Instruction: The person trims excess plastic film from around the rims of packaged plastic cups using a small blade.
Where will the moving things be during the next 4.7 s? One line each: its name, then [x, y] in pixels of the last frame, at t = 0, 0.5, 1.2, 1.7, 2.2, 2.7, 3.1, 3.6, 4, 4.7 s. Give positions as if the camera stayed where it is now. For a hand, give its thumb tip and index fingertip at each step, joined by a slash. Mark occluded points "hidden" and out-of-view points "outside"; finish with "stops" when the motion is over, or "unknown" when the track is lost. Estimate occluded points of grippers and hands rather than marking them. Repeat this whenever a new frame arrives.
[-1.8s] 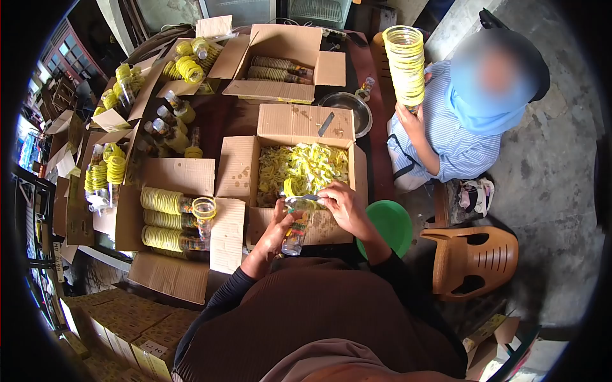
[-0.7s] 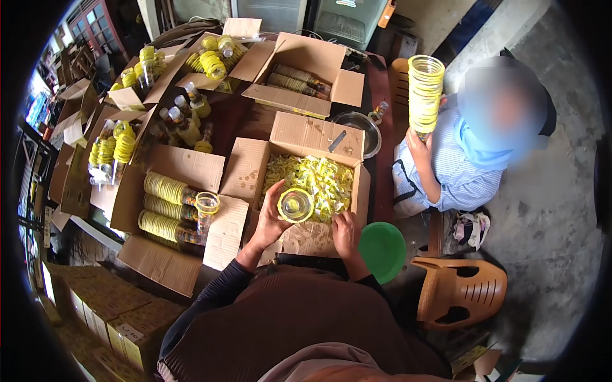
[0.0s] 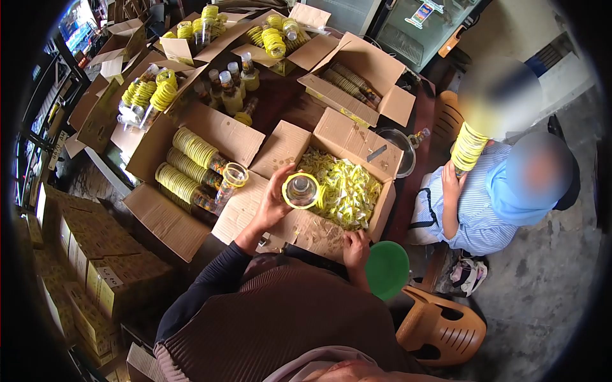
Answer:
clear plastic cup with yellow rim: [301, 191] [256, 160] [232, 148] [233, 166] [232, 175] stops
clear plastic cup with yellow rim: [320, 195] [320, 195] [320, 195] [320, 195] [320, 195] [320, 195] [321, 198] [317, 198] [318, 195] [318, 170]
small metal blade: hidden hidden [342, 239] [344, 244] [345, 249] [348, 247] [352, 252] [352, 251] [354, 254] [350, 263]
left hand: [305, 203]/[292, 162] [273, 174]/[251, 138] [240, 152]/[229, 129] [237, 173]/[233, 153] [241, 170]/[233, 162] [315, 207]/[324, 185] [319, 207]/[323, 183] [319, 207]/[321, 183] [321, 201]/[323, 181] [319, 182]/[315, 158]
right hand: [347, 235]/[348, 231] [341, 236]/[344, 235] [344, 238]/[345, 236] [345, 243]/[347, 241] [345, 249]/[347, 247] [350, 246]/[351, 244] [352, 252]/[354, 249] [352, 251]/[353, 249] [353, 252]/[355, 251] [352, 264]/[354, 263]

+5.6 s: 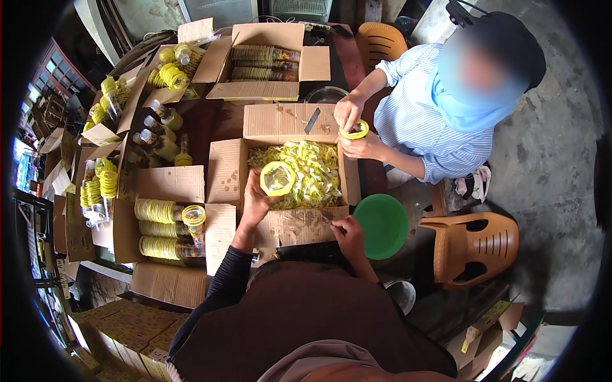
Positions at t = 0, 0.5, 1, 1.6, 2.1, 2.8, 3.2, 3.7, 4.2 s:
clear plastic cup with yellow rim: [276, 180] [304, 203] [309, 217] [309, 248] [321, 265] [304, 269] [267, 246] [260, 223] [264, 211]
small metal blade: [329, 219] [325, 211] [322, 221] [323, 248] [331, 259] [317, 259] [285, 239] [282, 213] [291, 217]
left hand: [283, 191]/[268, 168] [303, 213]/[299, 183] [309, 228]/[305, 193] [310, 253]/[298, 227] [320, 267]/[305, 243] [306, 271]/[299, 254] [274, 249]/[269, 230] [268, 232]/[266, 206] [267, 217]/[260, 195]
right hand: [333, 225]/[335, 221] [333, 214]/[333, 210] [336, 226]/[331, 220] [332, 250]/[333, 247] [342, 258]/[341, 258] [328, 260]/[329, 260] [297, 242]/[296, 240] [287, 216]/[289, 212] [301, 217]/[300, 214]

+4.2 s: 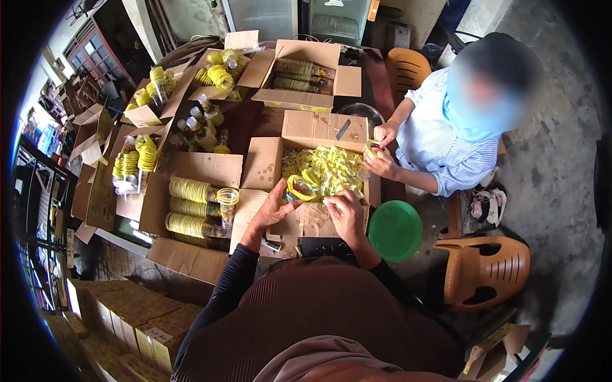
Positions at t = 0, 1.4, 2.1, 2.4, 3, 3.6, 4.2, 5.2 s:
clear plastic cup with yellow rim: [298, 190] [304, 197] [304, 199] [304, 203] [308, 204] [307, 203] [305, 203] [302, 208]
small metal blade: [320, 199] [321, 197] [330, 196] [328, 204] [327, 212] [321, 208] [322, 206] [317, 212]
left hand: [299, 199]/[295, 181] [307, 206]/[299, 185] [313, 211]/[304, 189] [310, 212]/[297, 193] [309, 214]/[298, 189] [314, 213]/[301, 190] [311, 214]/[298, 196] [308, 217]/[302, 204]
right hand: [329, 200]/[329, 196] [328, 199]/[325, 195] [333, 201]/[332, 198] [333, 207]/[334, 202] [334, 214]/[332, 210] [329, 210]/[326, 205] [329, 207]/[328, 204] [323, 213]/[324, 211]

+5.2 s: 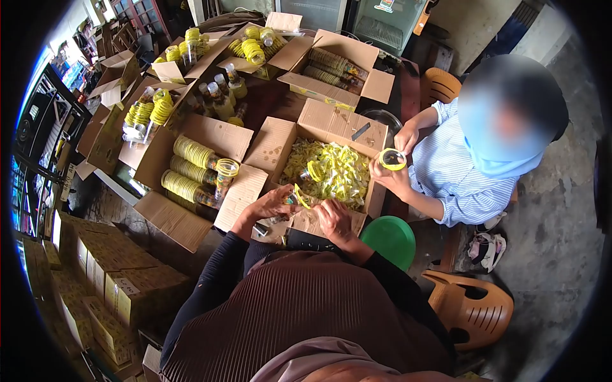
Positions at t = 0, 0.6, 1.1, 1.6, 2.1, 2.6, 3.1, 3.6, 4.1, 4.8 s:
small metal blade: [311, 205] [314, 203] [319, 197] [319, 201] [320, 195] [320, 196] [317, 201] stops
left hand: [300, 208]/[298, 194] [303, 206]/[307, 192] [301, 204]/[306, 190] [309, 212]/[300, 183] [307, 207]/[304, 182] [305, 204]/[305, 185] [299, 205]/[293, 178] [303, 207]/[305, 190] [309, 209]/[301, 183] [301, 212]/[299, 189]
right hand: [316, 208]/[318, 206] [326, 207]/[322, 203] [323, 199]/[323, 194] [326, 200]/[325, 199] [323, 197]/[327, 193] [328, 197]/[328, 194] [325, 202]/[325, 200] stops

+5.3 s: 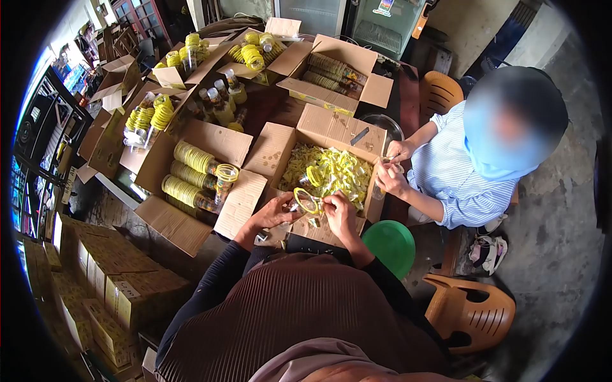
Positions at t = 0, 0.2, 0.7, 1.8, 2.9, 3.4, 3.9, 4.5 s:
clear plastic cup with yellow rim: [302, 202] [302, 204] [302, 205] [278, 204] [286, 220] [276, 218] [269, 210] [258, 220]
small metal blade: [318, 201] [315, 205] [320, 206] [319, 217] hidden hidden hidden hidden
left hand: [298, 213]/[301, 194] [305, 214]/[303, 194] [307, 216]/[307, 201] [288, 212]/[279, 197] [296, 227]/[291, 217] [286, 225]/[283, 215] [280, 217]/[276, 205] [268, 227]/[262, 213]
right hand: [326, 203]/[323, 199] [325, 207]/[321, 203] [321, 202]/[323, 198] [324, 220]/[325, 218] [331, 252]/[334, 244] [313, 256]/[313, 252] [316, 218]/[318, 204] [275, 242]/[277, 239]

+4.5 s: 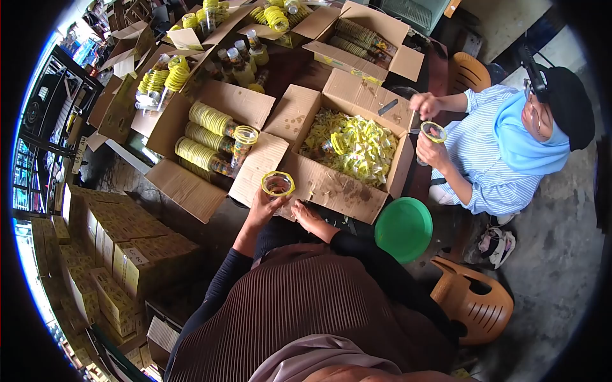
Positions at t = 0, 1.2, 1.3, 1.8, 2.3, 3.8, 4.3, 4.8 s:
clear plastic cup with yellow rim: [277, 186] [328, 177] [326, 178] [317, 183] hidden [331, 181] [330, 170] [341, 157]
small metal blade: hidden hidden hidden hidden hidden hidden [343, 225] [374, 169]
left hand: [287, 195]/[282, 179] [337, 191]/[334, 172] [334, 191]/[332, 172] [327, 195]/[321, 176] unknown
right hand: [290, 209]/[292, 206] [345, 215]/[354, 213] [347, 214]/[355, 212] [344, 217]/[350, 216] [342, 229]/[345, 230] [350, 224]/[356, 222] [347, 227]/[351, 223] [377, 180]/[380, 175]

